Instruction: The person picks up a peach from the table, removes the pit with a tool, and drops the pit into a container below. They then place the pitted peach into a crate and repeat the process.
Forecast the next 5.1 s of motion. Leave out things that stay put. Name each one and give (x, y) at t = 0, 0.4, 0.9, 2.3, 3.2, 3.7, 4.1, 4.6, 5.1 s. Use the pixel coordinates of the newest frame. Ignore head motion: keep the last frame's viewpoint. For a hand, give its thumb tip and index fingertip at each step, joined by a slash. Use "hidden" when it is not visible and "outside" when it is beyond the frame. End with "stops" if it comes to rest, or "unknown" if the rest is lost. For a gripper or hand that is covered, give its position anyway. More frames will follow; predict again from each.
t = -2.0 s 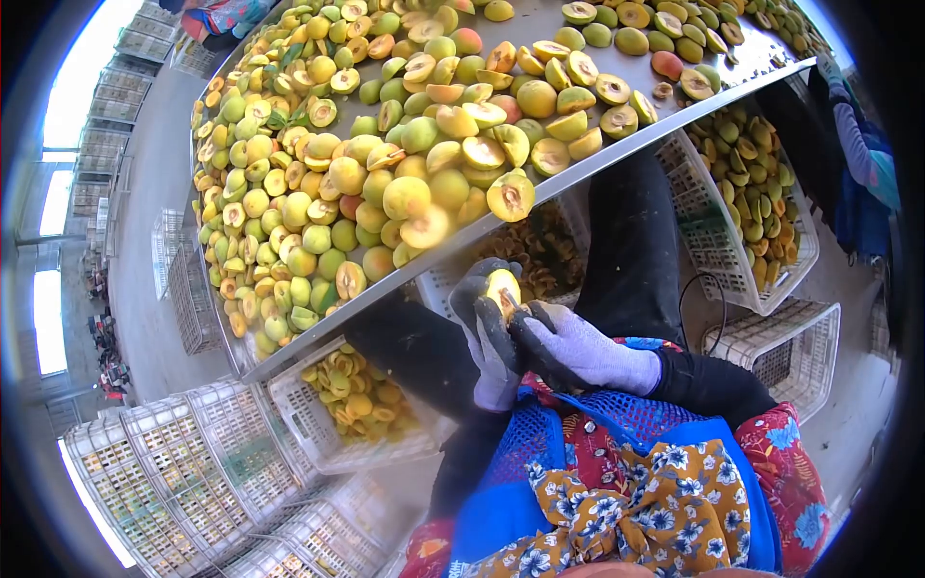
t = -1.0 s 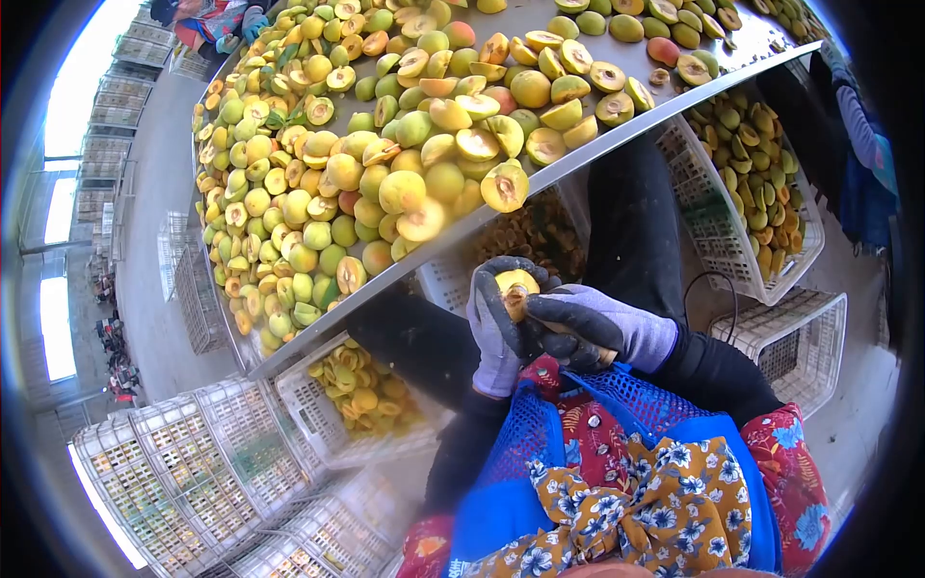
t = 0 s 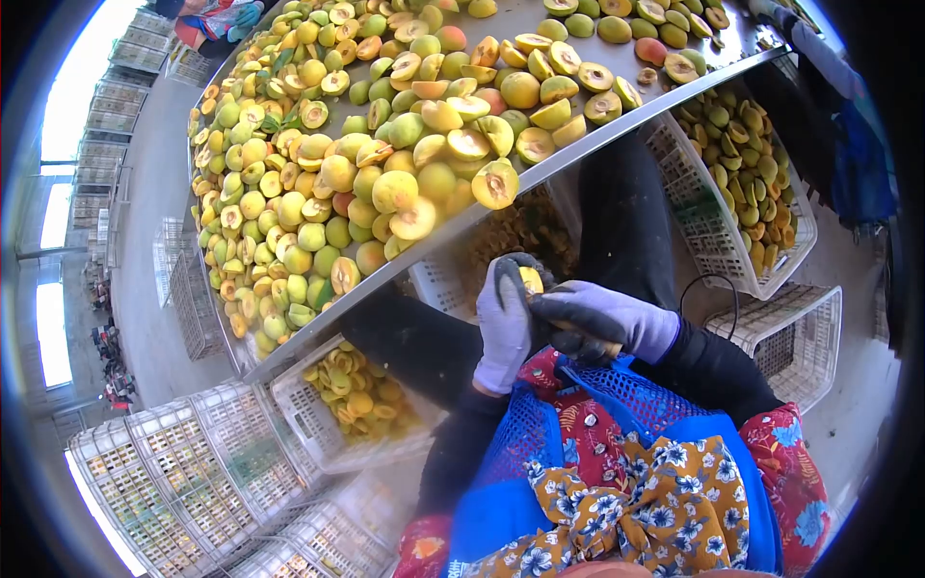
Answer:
wooden-handled pitting tool: (575, 329) (576, 330) (575, 324) (534, 299) (504, 308) (523, 313) (552, 319) (565, 325) (564, 327)
yellow peach half: (344, 275) (344, 275) (344, 275) (334, 268) (473, 300) (496, 294) (502, 290) (521, 287) (525, 289)
left hand: (505, 264)/(531, 263) (520, 272)/(535, 272) (526, 278)/(549, 277) (348, 267)/(320, 263) (443, 293)/(472, 276) (472, 290)/(487, 279) (465, 282)/(502, 266) (496, 272)/(521, 267) (499, 275)/(531, 270)
right hand: (533, 299)/(544, 329) (540, 293)/(544, 327) (547, 298)/(554, 328) (508, 279)/(514, 303) (503, 332)/(522, 310) (520, 331)/(529, 325) (529, 286)/(536, 327) (535, 294)/(540, 329) (539, 297)/(545, 329)

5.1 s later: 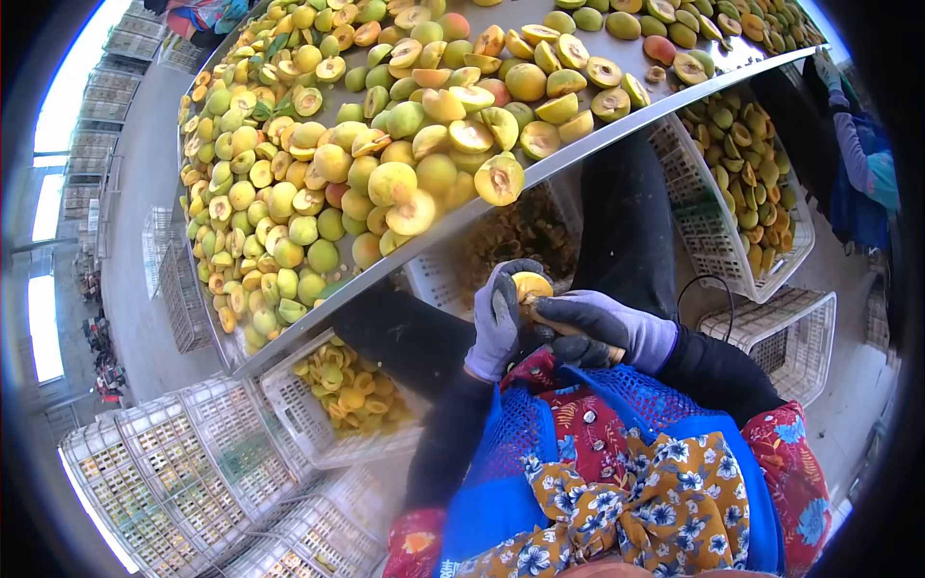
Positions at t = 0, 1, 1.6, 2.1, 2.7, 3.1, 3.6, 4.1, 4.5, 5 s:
wooden-handled pitting tool: (569, 331) (565, 307) (560, 286) (517, 296) (529, 316) (570, 340) (577, 325) (531, 301) (571, 297) (569, 291)
yellow peach half: (530, 290) (337, 355) hidden hidden hidden hidden hidden hidden hidden hidden
yellow peach half: (410, 212) (410, 212) (427, 225) (496, 286) (508, 298) (522, 294) (531, 293) (522, 271) (387, 337) hidden
left hand: (503, 275)/(535, 270) (348, 341)/(333, 343) (445, 225)/(401, 217) (457, 275)/(487, 260) (476, 295)/(491, 278) (499, 286)/(506, 273) (498, 282)/(527, 268) (488, 265)/(509, 255) (364, 339)/(354, 326) (412, 182)/(385, 146)
right hand: (543, 299)/(549, 332) (542, 285)/(530, 282) (540, 261)/(535, 286) (520, 318)/(539, 296) (529, 322)/(529, 347) (540, 304)/(540, 337) (553, 297)/(566, 328) (529, 328)/(533, 319) (549, 264)/(545, 282) (552, 258)/(531, 279)

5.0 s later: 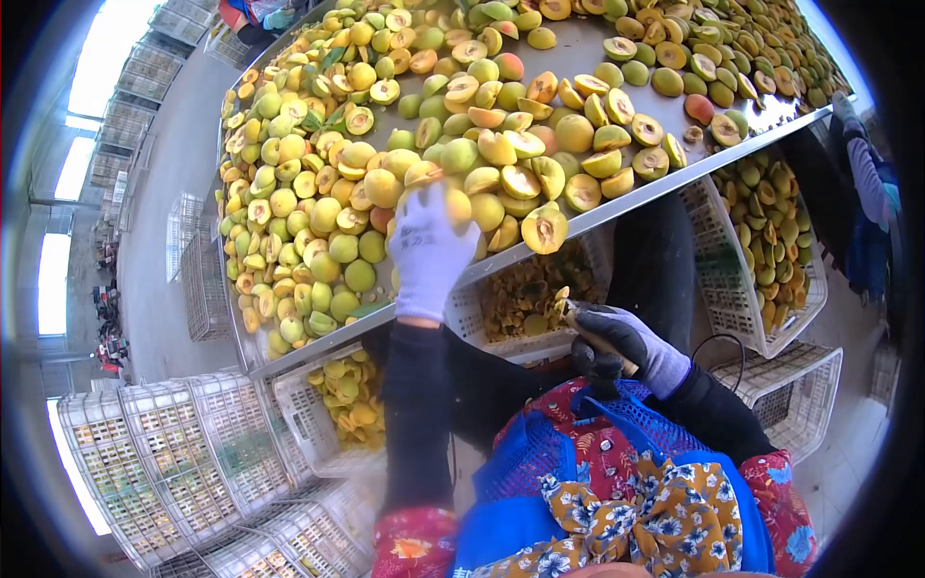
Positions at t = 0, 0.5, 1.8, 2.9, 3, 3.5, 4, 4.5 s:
wooden-handled pitting tool: (597, 340) (573, 324) (568, 376) (591, 354) (581, 356) (559, 322) (528, 327) (532, 337)
yellow peach half: (452, 207) (496, 300) (541, 337) hidden hidden hidden hidden hidden
yellow peach half: (440, 273) (440, 273) (440, 273) (440, 273) (440, 273) (425, 263) (510, 320) (517, 323)
left hand: (463, 221)/(442, 183) (451, 285)/(492, 275) (515, 329)/(534, 315) (379, 369)/(355, 367) (388, 327)/(360, 317) (434, 257)/(416, 253) (476, 300)/(512, 297) (489, 303)/(514, 306)
right hand: (585, 309)/(564, 325) (566, 324)/(558, 333) (553, 362)/(554, 371) (573, 329)/(570, 354) (562, 331)/(561, 358) (556, 333)/(561, 345) (533, 348)/(553, 330) (533, 354)/(550, 341)

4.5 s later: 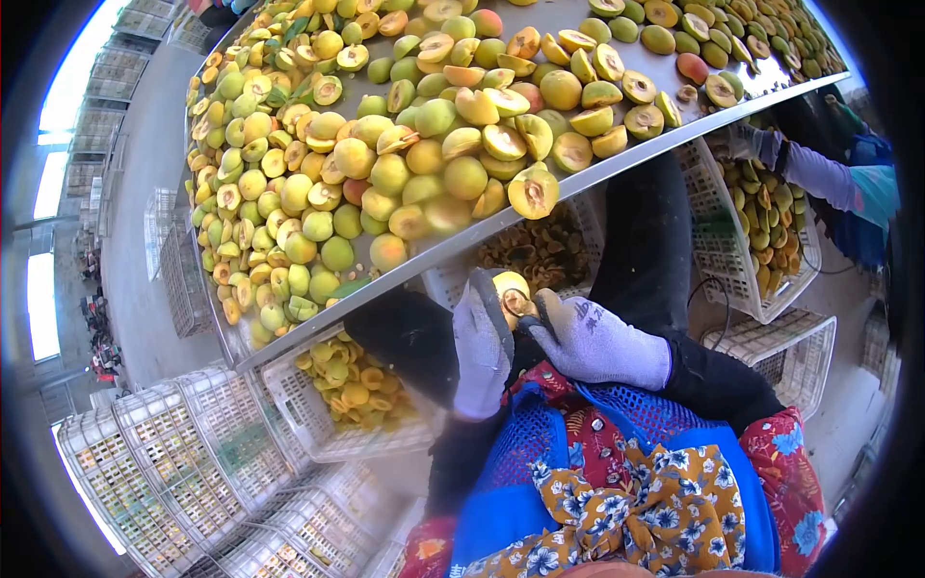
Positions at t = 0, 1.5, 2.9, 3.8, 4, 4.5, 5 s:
wooden-handled pitting tool: (526, 311) (552, 326) (600, 333) (556, 298) (553, 306) (554, 310) (594, 344)
yellow peach half: (509, 296) (539, 310) hidden hidden hidden hidden hidden
yellow peach half: (533, 192) (533, 192) (533, 192) (538, 287) (539, 293) (541, 296) (548, 300)
left hand: (477, 276)/(504, 278) (504, 313)/(517, 272) (367, 352)/(337, 351) (508, 260)/(538, 255) (508, 275)/(527, 267) (511, 285)/(528, 274) (529, 289)/(545, 275)
right hand: (528, 330)/(546, 314) (547, 356)/(548, 335) (585, 299)/(574, 333) (560, 322)/(579, 299) (556, 330)/(572, 315) (557, 335)/(574, 314) (573, 309)/(570, 352)

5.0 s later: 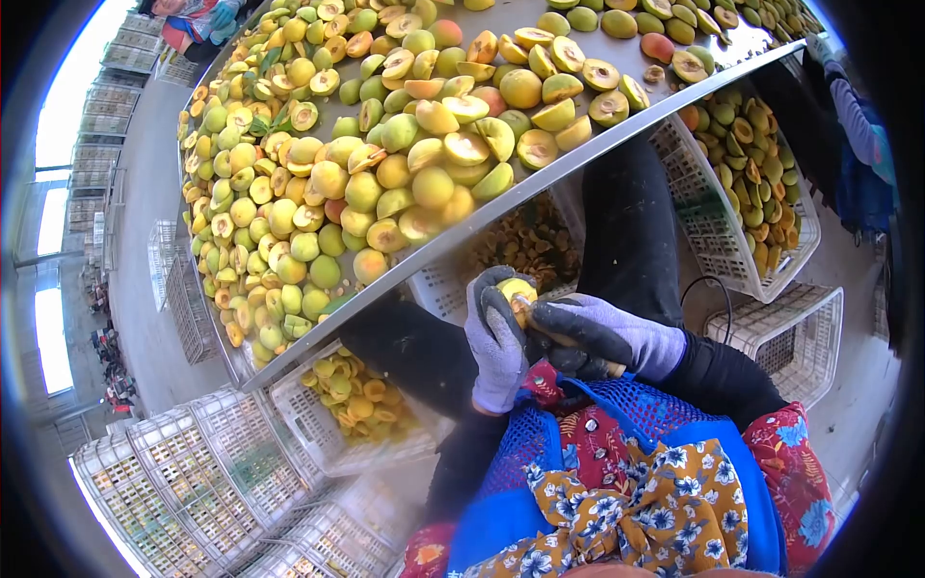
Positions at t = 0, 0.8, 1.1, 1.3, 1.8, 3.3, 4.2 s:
wooden-handled pitting tool: (564, 340) (531, 306) (529, 291) (535, 290) (492, 283) (550, 320) (555, 298)
yellow peach half: (516, 299) (403, 343) hidden hidden hidden hidden hidden
orange-yellow peach half: (369, 266) (369, 266) (369, 266) (367, 255) (442, 278) (506, 291) hidden
left hand: (489, 289)/(510, 275) (369, 339)/(392, 330) (328, 304)/(298, 309) (378, 250)/(350, 254) (392, 260)/(429, 246) (475, 266)/(508, 269) (391, 245)/(363, 220)
right hand: (537, 306)/(540, 349) (515, 282)/(505, 321) (512, 265)/(498, 295) (513, 269)/(503, 288) (502, 305)/(509, 280) (523, 293)/(524, 326) (533, 275)/(528, 295)

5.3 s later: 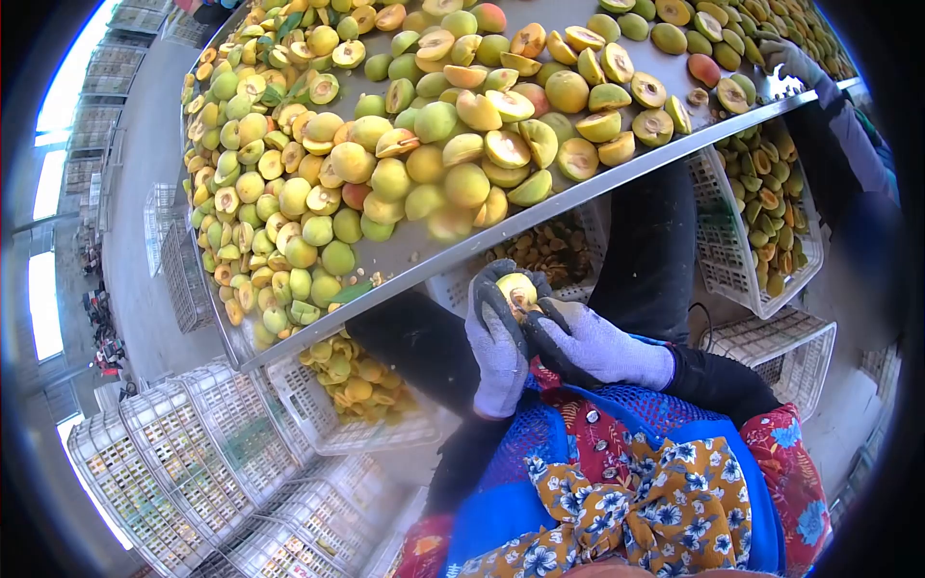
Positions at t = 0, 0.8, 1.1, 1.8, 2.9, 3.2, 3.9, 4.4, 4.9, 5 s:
wooden-handled pitting tool: (533, 312) (574, 350) (577, 357) (581, 336) (592, 352) (553, 297) (557, 289) (524, 302) (518, 311) (524, 314)
yellow peach half: (516, 293) (534, 312) (534, 301) (540, 297) (513, 297) (486, 312) hidden hidden hidden hidden
yellow peach half: (425, 202) (425, 202) (425, 202) (425, 202) (425, 202) (425, 202) (425, 202) (444, 267) (501, 299) (508, 295)
left hand: (484, 287)/(505, 267) (529, 299)/(526, 292) (525, 305)/(513, 279) (526, 285)/(547, 274) (486, 290)/(513, 270) (464, 307)/(476, 283) (394, 260)/(361, 235) (424, 261)/(435, 240) (470, 289)/(486, 274) (481, 290)/(489, 272)
right hand: (527, 328)/(530, 328) (551, 320)/(553, 355) (544, 323)/(550, 353) (555, 306)/(559, 345) (571, 315)/(571, 356) (542, 319)/(555, 309) (553, 308)/(559, 271) (529, 329)/(535, 296) (525, 338)/(544, 319) (524, 345)/(535, 323)

